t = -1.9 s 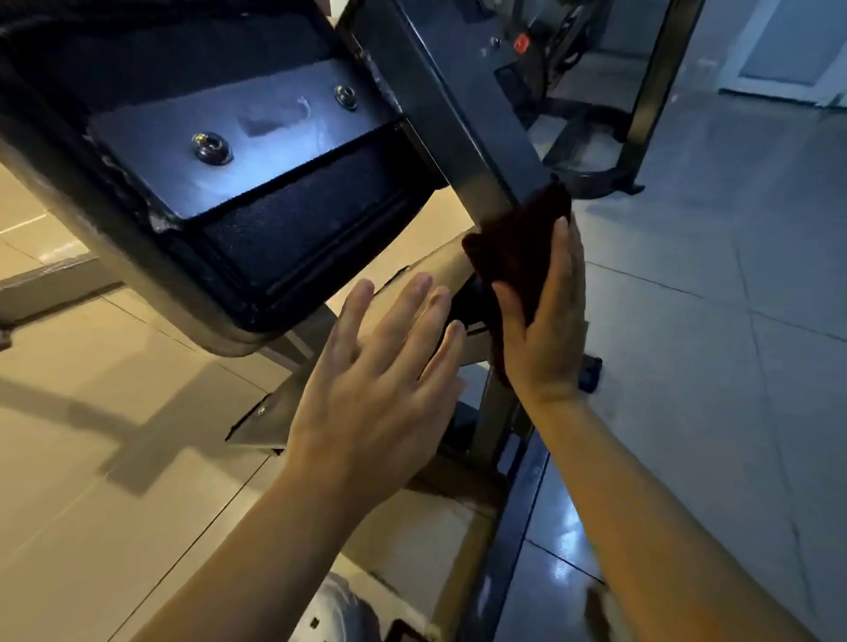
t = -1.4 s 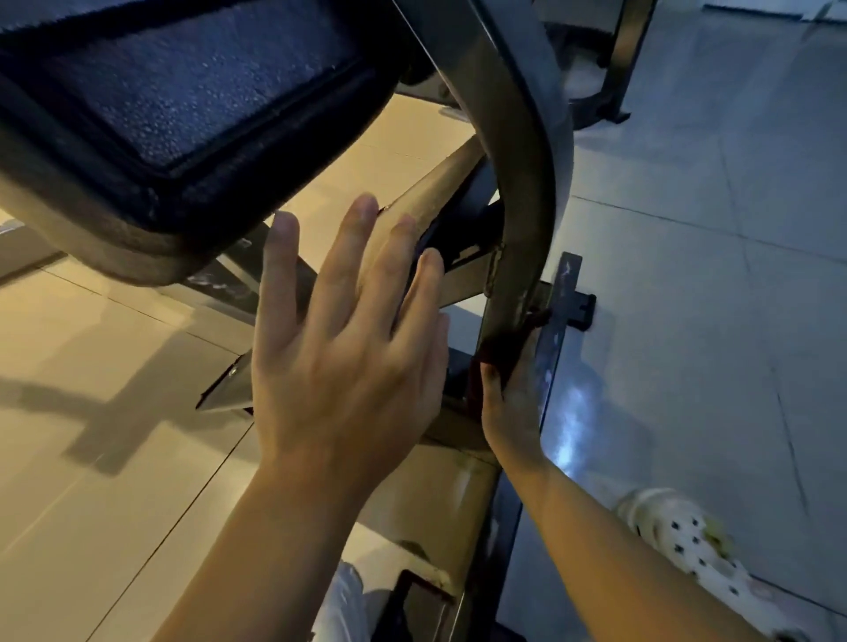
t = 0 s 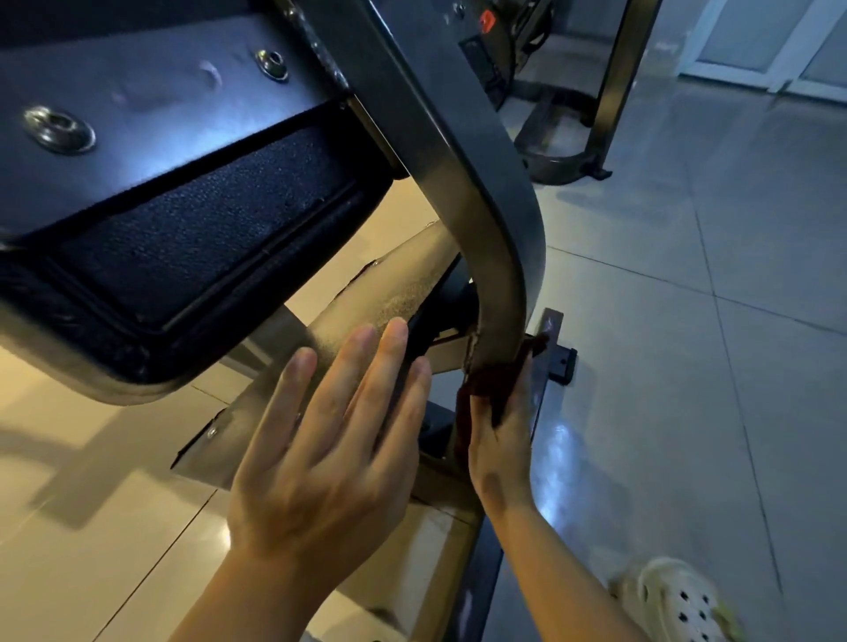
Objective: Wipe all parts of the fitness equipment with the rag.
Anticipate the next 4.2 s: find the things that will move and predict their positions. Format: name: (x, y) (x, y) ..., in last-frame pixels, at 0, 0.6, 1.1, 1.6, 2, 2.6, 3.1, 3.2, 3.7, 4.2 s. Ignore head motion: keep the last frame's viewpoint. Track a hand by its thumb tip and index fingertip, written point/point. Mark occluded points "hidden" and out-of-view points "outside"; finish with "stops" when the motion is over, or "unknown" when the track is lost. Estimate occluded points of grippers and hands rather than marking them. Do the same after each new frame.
dark red rag: (495, 384) (503, 232) (396, 87) (477, 214) (370, 56) (499, 372) (511, 314) (500, 359) (481, 405) (471, 453)
left hand: (398, 406)/(406, 350) (391, 398)/(389, 332) (388, 394)/(389, 337) (386, 400)/(376, 332) (390, 397)/(375, 329) (395, 401)/(396, 350) (406, 526)/(436, 462) (399, 521)/(422, 451) (413, 524)/(399, 438) (413, 531)/(390, 441)
right hand: (478, 381)/(522, 342) (488, 248)/(528, 199) (386, 102)/(430, 4) (464, 230)/(504, 135) (357, 71)/outside (478, 380)/(524, 336) (493, 315)/(547, 270) (485, 366)/(525, 330) (477, 397)/(513, 364) (448, 448)/(496, 416)

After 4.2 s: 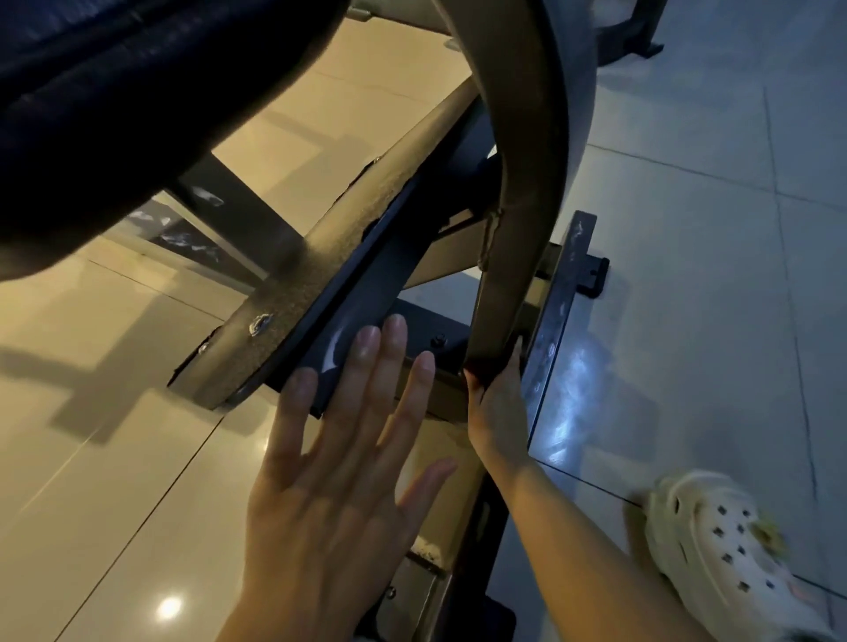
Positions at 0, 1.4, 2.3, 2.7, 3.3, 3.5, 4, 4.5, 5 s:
dark red rag: (490, 368) (541, 437) (577, 601) outside outside (815, 469) (548, 85) (533, 297) (616, 111)
left hand: (423, 447)/(392, 349) (542, 475)/(533, 441) (543, 593)/(583, 585) unknown
right hand: (464, 364)/(517, 329) (515, 454)/(520, 405) (577, 517)/(587, 527) outside outside (766, 331)/(767, 303) (533, 69)/outside (506, 304)/(558, 238) (507, 111)/outside

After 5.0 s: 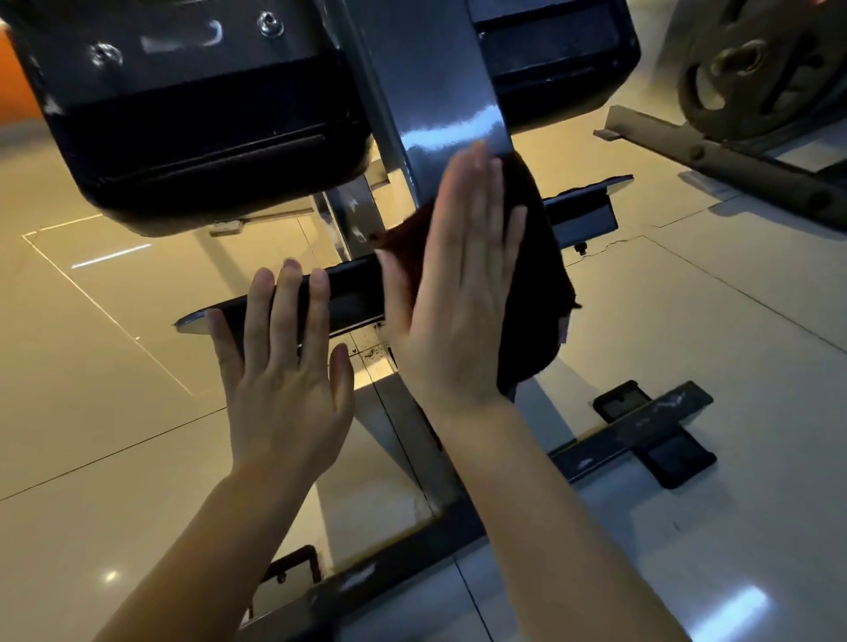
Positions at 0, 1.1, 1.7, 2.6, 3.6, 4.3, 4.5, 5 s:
dark red rag: (510, 271) (461, 391) (450, 469) (466, 368) (467, 494) (444, 591) (478, 627) (353, 578)
left hand: (334, 339)/(306, 265) (356, 522)/(347, 466) (328, 570)/(316, 512) (346, 506)/(350, 479) (341, 576)/(344, 543) outside outside (284, 590)/(284, 581)
right hand: (392, 241)/(468, 176) (419, 389)/(497, 367) (431, 463)/(479, 456) (434, 385)/(441, 339) (445, 530)/(457, 500) (463, 570)/(453, 526) (508, 568)/(511, 529) (350, 620)/(344, 567)

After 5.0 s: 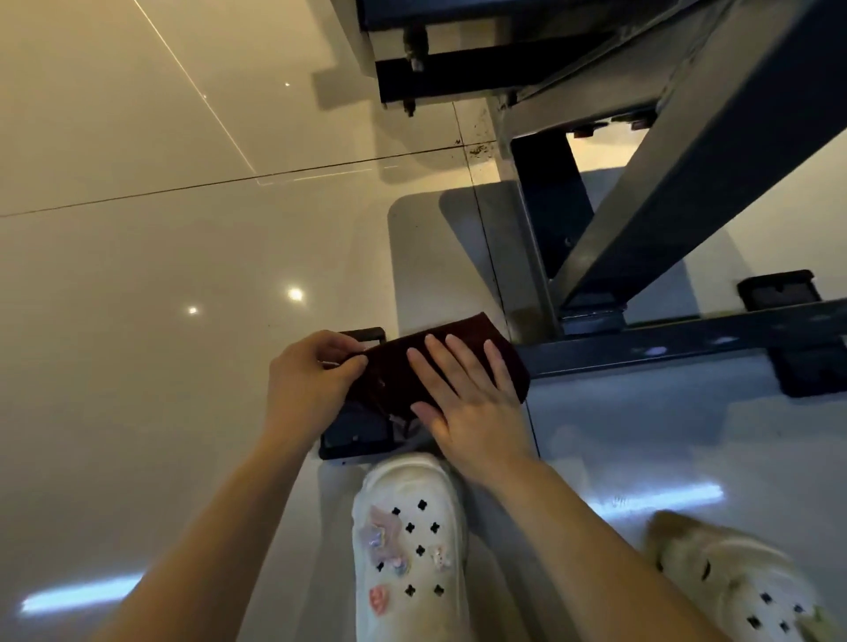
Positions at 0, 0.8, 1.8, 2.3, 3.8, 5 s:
dark red rag: (430, 368) (330, 384) (420, 378) (348, 401) (586, 356) (532, 363)
left hand: (363, 356)/(366, 349) (260, 371)/(258, 341) (253, 402)/(263, 379) (248, 398)/(271, 384) (390, 423)/(383, 370) (351, 408)/(331, 370)
right hand: (419, 401)/(419, 356) (328, 409)/(309, 356) (432, 407)/(351, 383) (331, 405)/(282, 369) (580, 369)/(583, 317) (534, 387)/(514, 338)

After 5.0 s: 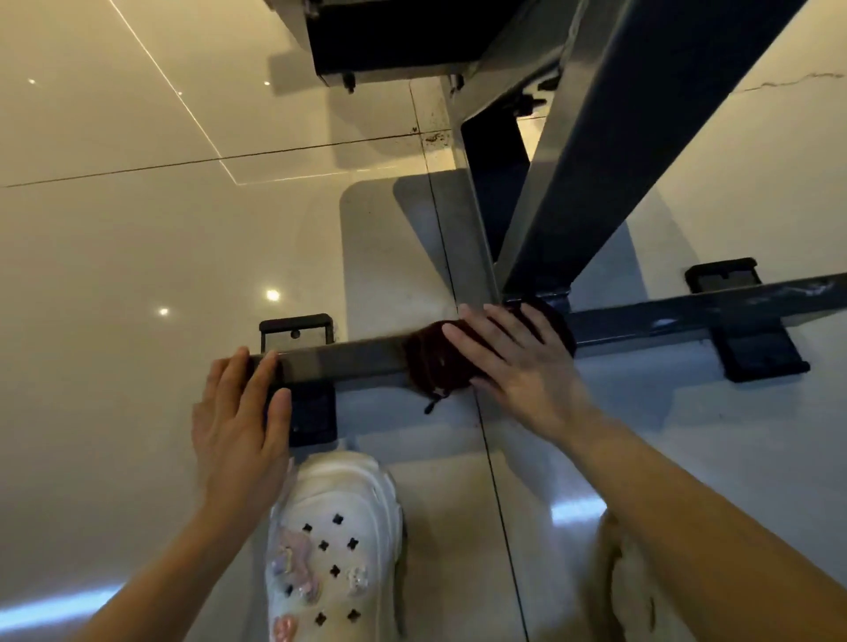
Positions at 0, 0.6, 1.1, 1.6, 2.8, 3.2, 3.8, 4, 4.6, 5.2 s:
dark red rag: (476, 347) (352, 369) (301, 374) (384, 357) (443, 351) (494, 338) (453, 348) (462, 350) outside outside
left hand: (278, 390)/(266, 354) (226, 382)/(213, 346) (186, 379)/(187, 345) (216, 373)/(219, 339) (327, 364)/(312, 315) (343, 368)/(332, 323) (405, 394)/(424, 356) (420, 397)/(426, 359) unknown
right hand: (479, 372)/(458, 321) (303, 406)/(305, 343) (265, 416)/(238, 343) (329, 398)/(348, 341) (402, 388)/(408, 328) (443, 368)/(457, 316) (504, 357)/(519, 332) (518, 334)/(517, 313) outside outside

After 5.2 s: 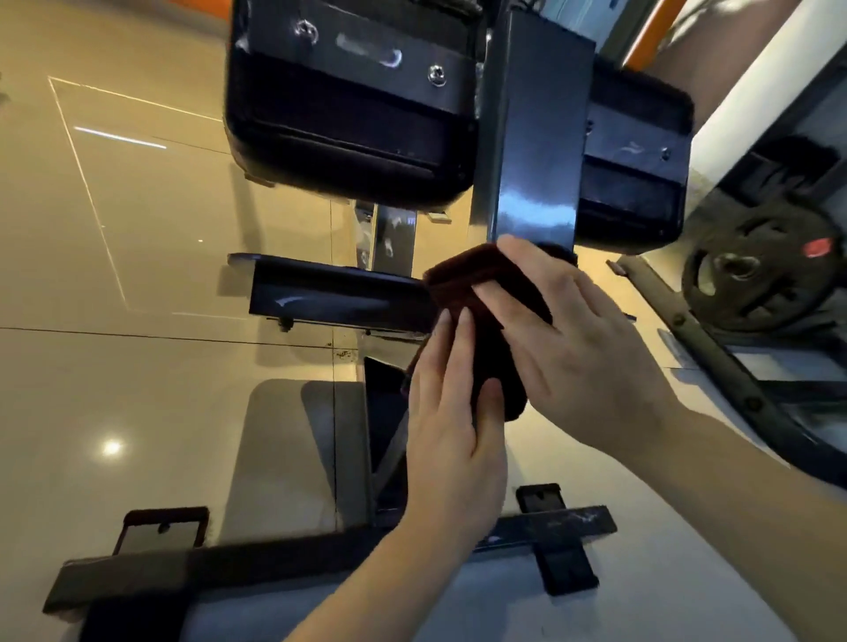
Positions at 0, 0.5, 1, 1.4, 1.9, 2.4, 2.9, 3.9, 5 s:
dark red rag: (479, 318) (483, 299) (412, 373) (425, 386) (387, 361) (391, 370) (376, 361) (374, 339) (408, 373)
left hand: (501, 379)/(483, 296) (490, 303)/(484, 244) (445, 404)/(436, 365) (431, 390)/(428, 352) (396, 345)/(392, 335) (412, 368)/(405, 335) (387, 350)/(385, 343) (380, 336)/(376, 339) (415, 398)/(415, 354)
right hand: (509, 319)/(494, 274) (497, 311)/(489, 244) (459, 419)/(430, 381) (464, 380)/(447, 359) (431, 391)/(428, 354) (433, 386)/(423, 361) (415, 402)/(414, 363) (412, 430)/(420, 393) (438, 396)/(426, 367)

